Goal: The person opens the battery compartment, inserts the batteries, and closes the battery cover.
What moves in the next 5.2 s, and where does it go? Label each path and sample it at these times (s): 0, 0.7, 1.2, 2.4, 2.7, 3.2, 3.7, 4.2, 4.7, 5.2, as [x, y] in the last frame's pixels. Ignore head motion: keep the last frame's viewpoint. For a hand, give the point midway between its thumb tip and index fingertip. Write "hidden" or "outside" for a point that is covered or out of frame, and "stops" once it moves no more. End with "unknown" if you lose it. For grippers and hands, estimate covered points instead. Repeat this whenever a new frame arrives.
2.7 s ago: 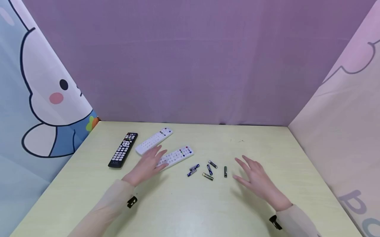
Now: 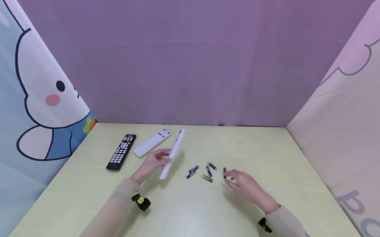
white remote control: [173, 154] [177, 154] [183, 157] [184, 160] [184, 161] [185, 164] [185, 164] [188, 169] [190, 172] [190, 173]
white battery cover: hidden hidden hidden hidden [197, 175] [199, 176] [198, 177] [200, 183] [201, 187] [199, 188]
left hand: [170, 156] [174, 156] [180, 159] [171, 152] [164, 147] [163, 149] [163, 149] [170, 151] [175, 152] [176, 152]
right hand: [223, 178] [207, 183] [197, 181] [197, 182] [200, 182] [199, 184] [199, 185] [195, 185] [194, 186] [192, 191]

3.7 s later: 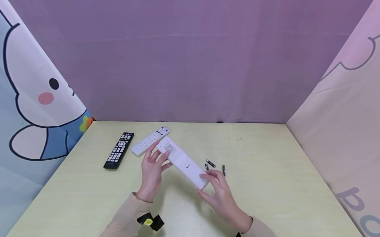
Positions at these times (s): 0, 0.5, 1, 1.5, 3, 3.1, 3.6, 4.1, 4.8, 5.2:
white remote control: [183, 163] [187, 168] [189, 171] [189, 172] [189, 172] [188, 172] [188, 171] [185, 172] [178, 172] [175, 172]
white battery cover: [197, 176] [199, 182] [200, 186] [198, 187] [199, 187] [200, 187] [200, 185] [203, 179] [220, 176] [228, 182]
left hand: [161, 147] [168, 150] [173, 151] [174, 151] [174, 152] [174, 152] [173, 152] [170, 153] [161, 153] [157, 154]
right hand: [198, 184] [194, 184] [193, 186] [191, 190] [194, 187] [194, 186] [195, 184] [200, 179] [217, 177] [225, 182]

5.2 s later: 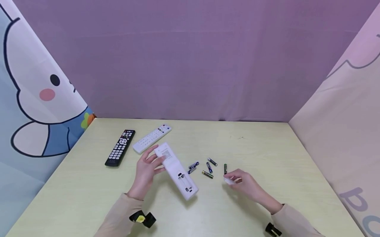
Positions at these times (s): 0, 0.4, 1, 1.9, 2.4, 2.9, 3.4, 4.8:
white battery cover: [230, 181] [234, 183] [235, 184] [239, 185] stops
green and black battery: [226, 169] [226, 169] [226, 169] [226, 169] [226, 169] [226, 170] [225, 168] [212, 167]
right hand: [226, 181] [230, 184] [231, 185] [227, 169] [225, 167] [223, 168] [222, 166] [210, 164]

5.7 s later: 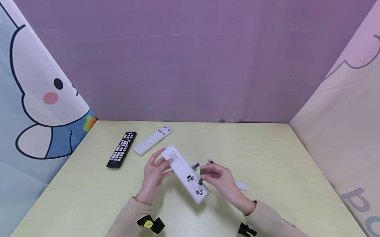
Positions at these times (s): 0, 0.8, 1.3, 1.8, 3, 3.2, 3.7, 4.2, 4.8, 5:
green and black battery: [201, 177] [197, 183] [199, 186] [199, 187] [198, 187] [198, 187] [198, 187] [197, 187] [196, 186] [193, 185]
right hand: [200, 173] [195, 179] [194, 182] [195, 184] [196, 193] [195, 193] [195, 192] [196, 193] stops

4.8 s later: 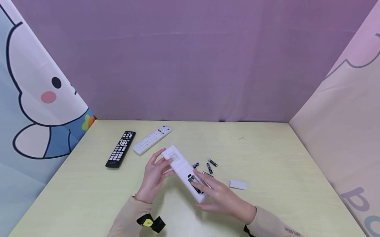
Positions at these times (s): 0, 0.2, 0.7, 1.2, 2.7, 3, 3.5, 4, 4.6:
white remote control: [185, 174] [184, 174] [179, 173] stops
green and black battery: [195, 186] [193, 185] [187, 185] stops
left hand: [166, 155] [165, 155] [159, 156] [156, 157] stops
right hand: [194, 195] [194, 195] [201, 182] [206, 176] stops

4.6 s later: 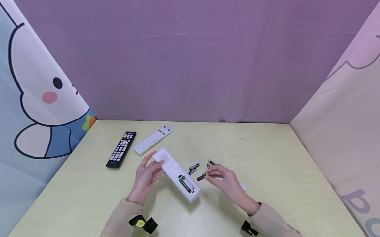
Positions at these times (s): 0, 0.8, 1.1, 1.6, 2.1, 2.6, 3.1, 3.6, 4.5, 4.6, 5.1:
green and black battery: [202, 177] [197, 185] [196, 185] [195, 184] stops
right hand: [205, 177] [198, 189] [197, 189] [196, 188] [194, 187] [196, 190] [195, 191] [195, 190] [195, 184] stops

